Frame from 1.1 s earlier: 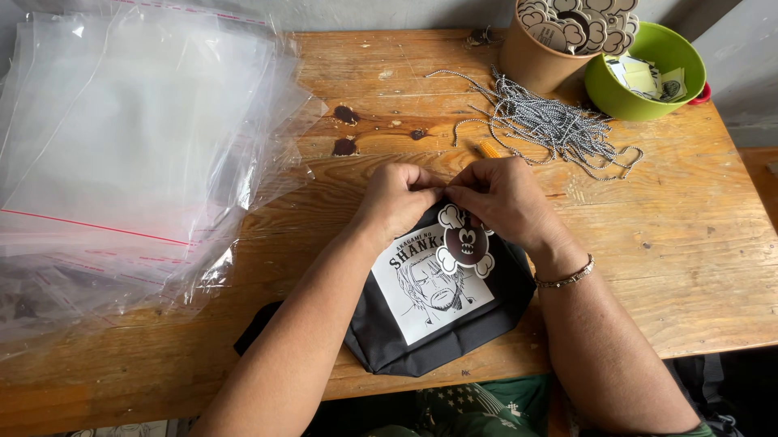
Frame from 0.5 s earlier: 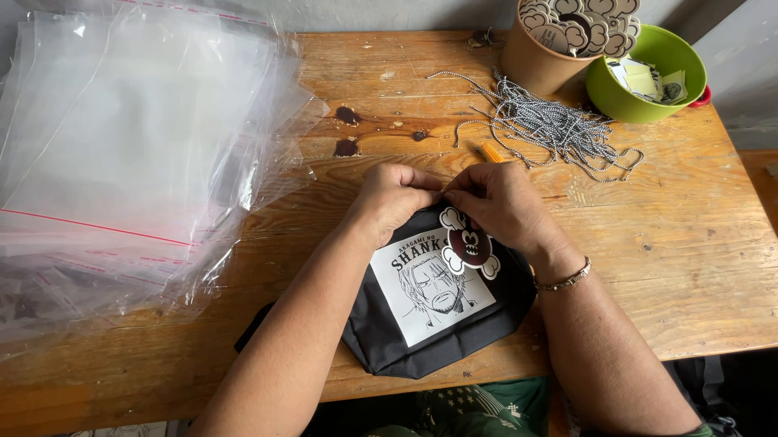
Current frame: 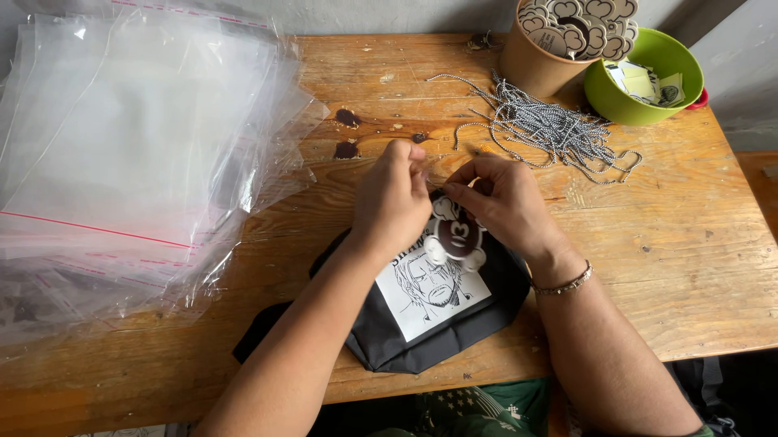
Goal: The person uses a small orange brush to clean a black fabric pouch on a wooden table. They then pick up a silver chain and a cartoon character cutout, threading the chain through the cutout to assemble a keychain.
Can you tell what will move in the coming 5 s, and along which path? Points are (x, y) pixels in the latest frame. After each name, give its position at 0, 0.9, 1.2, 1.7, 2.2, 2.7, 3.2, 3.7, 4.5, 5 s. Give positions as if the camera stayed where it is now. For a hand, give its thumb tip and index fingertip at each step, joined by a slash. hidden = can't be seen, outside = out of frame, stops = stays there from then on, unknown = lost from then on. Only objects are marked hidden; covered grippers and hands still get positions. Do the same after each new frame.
skull-and-crossbones cartoon cutout with chain: (456, 235) (448, 227) (448, 227) (448, 226) (445, 225) (448, 223) (443, 222) (443, 218) (450, 228) (453, 230)
left hand: (418, 174)/(420, 157) (446, 173)/(454, 164) (448, 176)/(454, 178) (449, 177)/(445, 179) (432, 176)/(442, 172) (439, 173)/(445, 181) (443, 170)/(444, 176) (439, 166)/(440, 170) (455, 182)/(453, 180) (458, 191)/(451, 185)
right hand: (451, 188)/(450, 187) (450, 177)/(451, 190) (458, 171)/(455, 182) (461, 175)/(461, 180) (449, 187)/(448, 176) (450, 174)/(441, 171) (453, 170)/(442, 170) (443, 178)/(446, 175) (459, 178)/(465, 180) (454, 176)/(460, 177)

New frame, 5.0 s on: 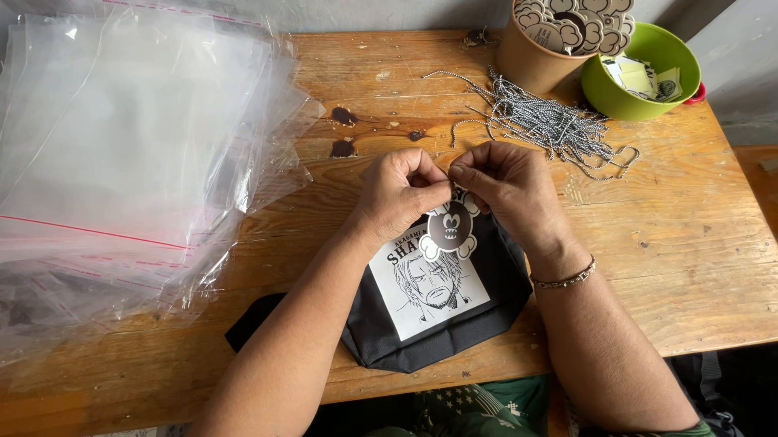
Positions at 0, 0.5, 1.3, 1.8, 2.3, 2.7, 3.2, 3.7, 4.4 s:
left hand: (454, 188)/(447, 182) (447, 183)/(441, 177) (436, 182)/(435, 178) (440, 180)/(441, 178) (447, 180)/(443, 176) (444, 181)/(448, 176) (445, 188)/(447, 183) (442, 185)/(445, 188) (440, 202)/(448, 192)
right hand: (450, 173)/(456, 174) (445, 175)/(449, 173) (453, 188)/(454, 188) (442, 183)/(449, 174) (446, 196)/(448, 189) (450, 189)/(452, 185) (450, 186)/(453, 184) (453, 186)/(455, 186) (457, 193)/(455, 185)

